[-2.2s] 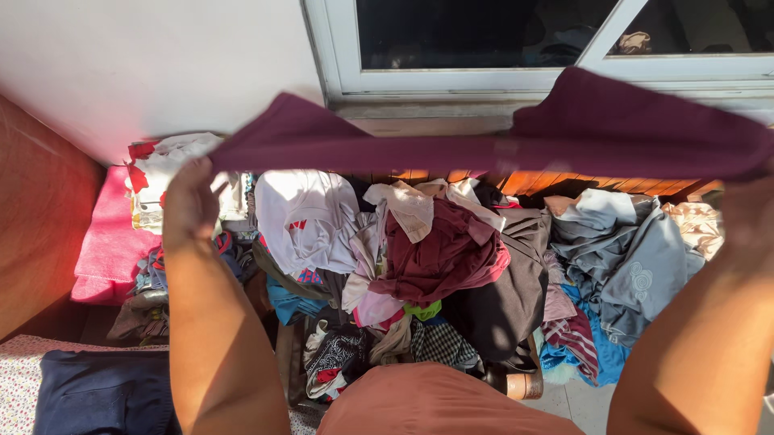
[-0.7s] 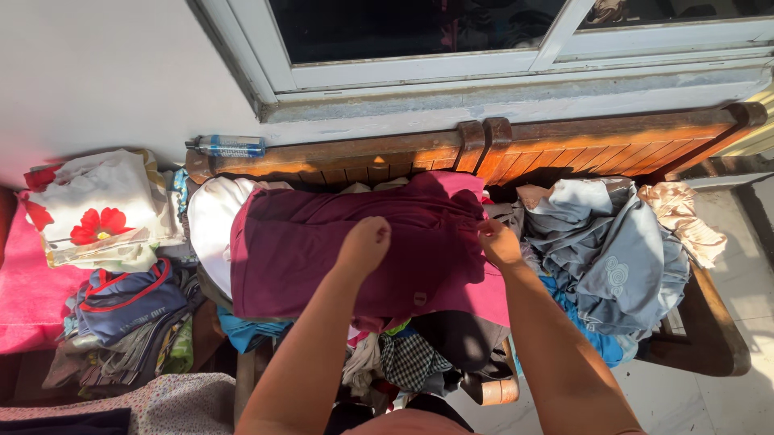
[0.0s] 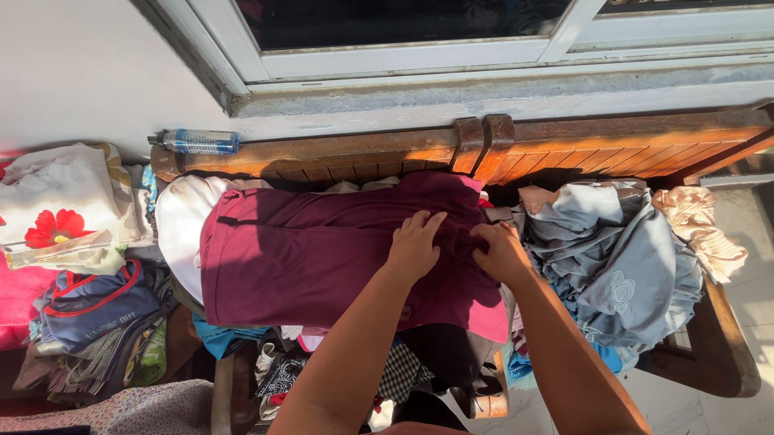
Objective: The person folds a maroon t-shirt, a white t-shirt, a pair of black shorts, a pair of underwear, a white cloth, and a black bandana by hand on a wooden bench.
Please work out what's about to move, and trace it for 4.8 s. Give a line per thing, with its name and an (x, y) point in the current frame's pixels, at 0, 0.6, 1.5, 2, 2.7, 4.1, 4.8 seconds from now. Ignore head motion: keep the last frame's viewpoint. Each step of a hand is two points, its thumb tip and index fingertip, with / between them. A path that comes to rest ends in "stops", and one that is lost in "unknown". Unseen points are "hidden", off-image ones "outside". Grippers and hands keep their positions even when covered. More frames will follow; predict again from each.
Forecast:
maroon t-shirt: (351, 256) (357, 258) (355, 258) (354, 262) (337, 292) (327, 290) (339, 286)
left hand: (435, 249)/(441, 218) (275, 211)/(272, 203) (184, 181)/(186, 186) (181, 207)/(184, 211) (194, 267)/(183, 266) (178, 299)/(185, 297) (209, 291)/(206, 289)
right hand: (476, 252)/(474, 235) (488, 206)/(485, 199) (522, 187)/(516, 189) (535, 209)/(533, 211) (436, 275)/(435, 267) (348, 287)/(343, 260) (307, 319)/(300, 297)

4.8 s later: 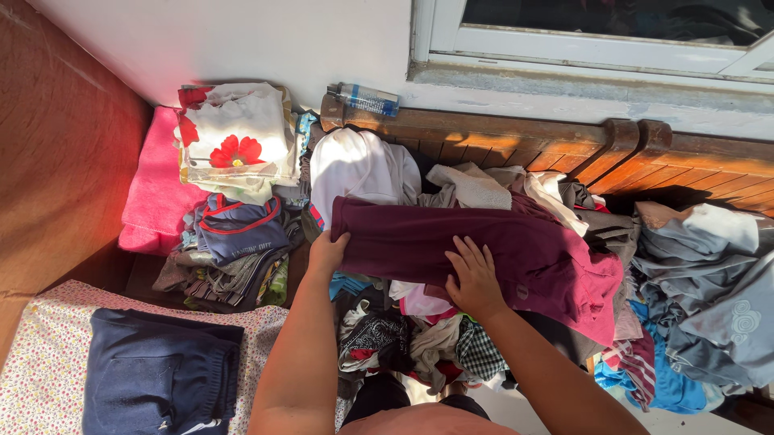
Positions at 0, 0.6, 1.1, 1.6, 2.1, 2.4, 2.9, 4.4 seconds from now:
maroon t-shirt: (478, 254) (513, 264) (528, 271) (576, 258) (584, 266) (595, 281) (578, 280) outside
left hand: (349, 234)/(340, 232) (428, 252)/(417, 216) (449, 258)/(438, 251) (525, 230)/(518, 221) (572, 247)/(563, 229) (570, 272)/(571, 239) (555, 278)/(528, 255) outside/(319, 428)
right hand: (451, 277)/(448, 255) (475, 264)/(473, 242) (534, 270)/(536, 253) (550, 280)/(564, 256) (631, 267)/(592, 255) (619, 277)/(611, 268) (599, 306)/(633, 283) (381, 379)/(355, 381)

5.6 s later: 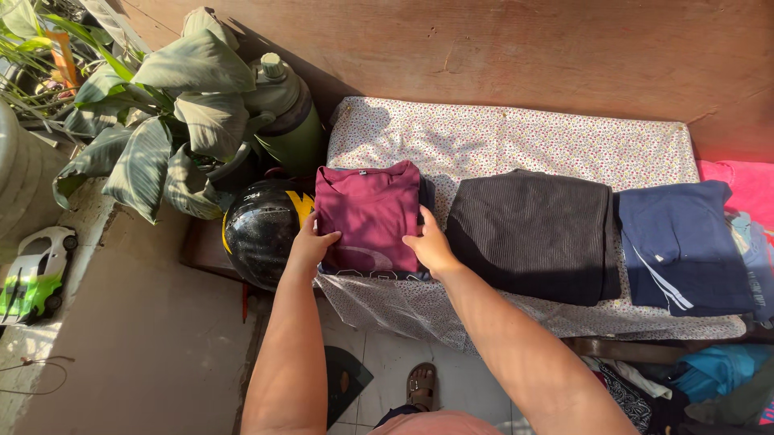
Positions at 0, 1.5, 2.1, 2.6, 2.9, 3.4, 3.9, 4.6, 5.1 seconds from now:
maroon t-shirt: (368, 217) (429, 230) hidden hidden hidden hidden hidden hidden hidden
left hand: (339, 234)/(319, 212) (698, 417)/(730, 405) outside outside outside outside outside outside outside
right hand: (403, 236)/(418, 204) outside outside outside outside outside outside outside outside

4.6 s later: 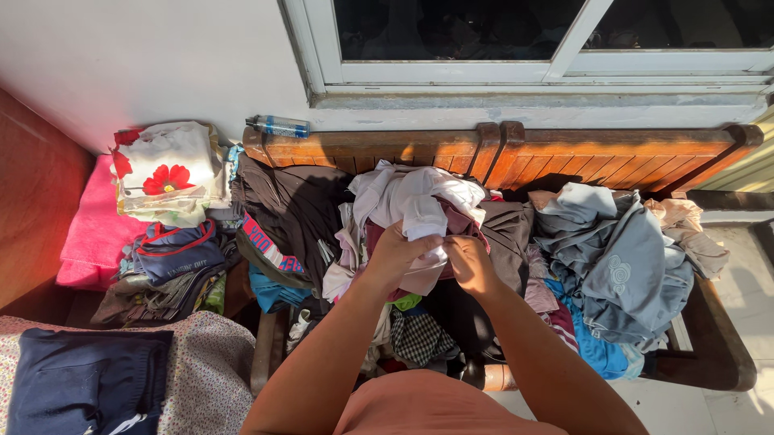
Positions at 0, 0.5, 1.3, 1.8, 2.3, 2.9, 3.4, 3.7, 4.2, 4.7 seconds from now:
white printed t-shirt: (417, 203) (415, 211) (415, 210) (421, 220) (414, 216) (391, 206) (404, 224) (392, 218) (403, 235) (385, 242)
left hand: (434, 240)/(434, 225) (423, 235)/(426, 240) (434, 250)/(432, 253) (284, 198)/(291, 200) (405, 224)/(396, 205) (278, 158)/(288, 159) (409, 242)/(407, 231) (438, 205)/(441, 204) (364, 190)/(358, 173) (406, 286)/(403, 285)
right hand: (450, 245)/(438, 249) (449, 250)/(446, 253) (446, 232)/(443, 246) (561, 200)/(538, 203) (432, 229)/(432, 221) (499, 202)/(494, 193) (446, 228)/(453, 220) (439, 225)/(455, 206) (477, 202)/(483, 196) (420, 238)/(427, 231)

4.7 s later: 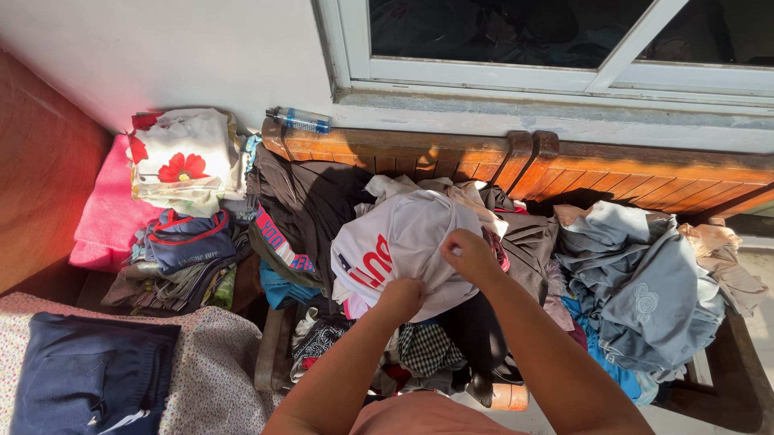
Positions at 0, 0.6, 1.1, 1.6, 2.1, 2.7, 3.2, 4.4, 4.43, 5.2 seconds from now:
white printed t-shirt: (405, 251) (392, 253) (404, 266) (415, 267) (426, 249) (471, 247) (459, 268) (457, 221) (455, 221) (410, 232)
left hand: (423, 298)/(420, 296) (384, 236)/(396, 231) (402, 243)/(414, 236) (405, 237)/(410, 239) (383, 226)/(376, 216) (430, 245)/(417, 228) (463, 243)/(479, 231) (379, 161)/(379, 148) (384, 173)/(378, 150) (434, 245)/(443, 239)
right hand: (444, 252)/(452, 245) (435, 264)/(434, 268) (399, 297)/(389, 297) (436, 266)/(419, 259) (541, 221)/(543, 215) (553, 172)/(547, 166) (415, 272)/(404, 271) (731, 136)/(745, 131) (690, 141)/(706, 138) (427, 274)/(449, 238)

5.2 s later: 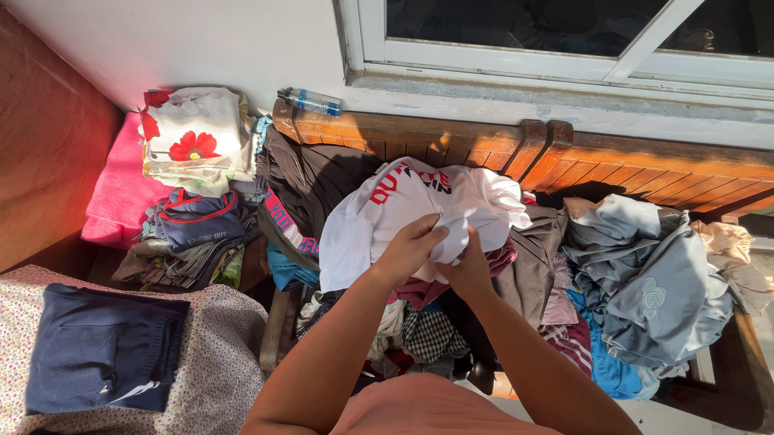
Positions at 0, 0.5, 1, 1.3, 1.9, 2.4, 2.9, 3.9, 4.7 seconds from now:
white printed t-shirt: (417, 217) (413, 228) (407, 227) (413, 232) (414, 226) (471, 226) (441, 229) (506, 129) (459, 219)
left hand: (441, 231)/(450, 226) (473, 246)/(474, 242) (453, 242)/(456, 238) (386, 275)/(372, 268) (455, 237)/(442, 199) (409, 171)/(401, 150) (422, 225)/(414, 209) (238, 75)/(245, 55) (319, 237)/(311, 220)
right hand: (432, 261)/(456, 225) (511, 234)/(507, 246) (472, 230)/(469, 236) (433, 265)/(438, 269) (486, 219)/(485, 208) (572, 225)/(573, 184) (504, 186)/(507, 165) outside (620, 225)/(611, 215)

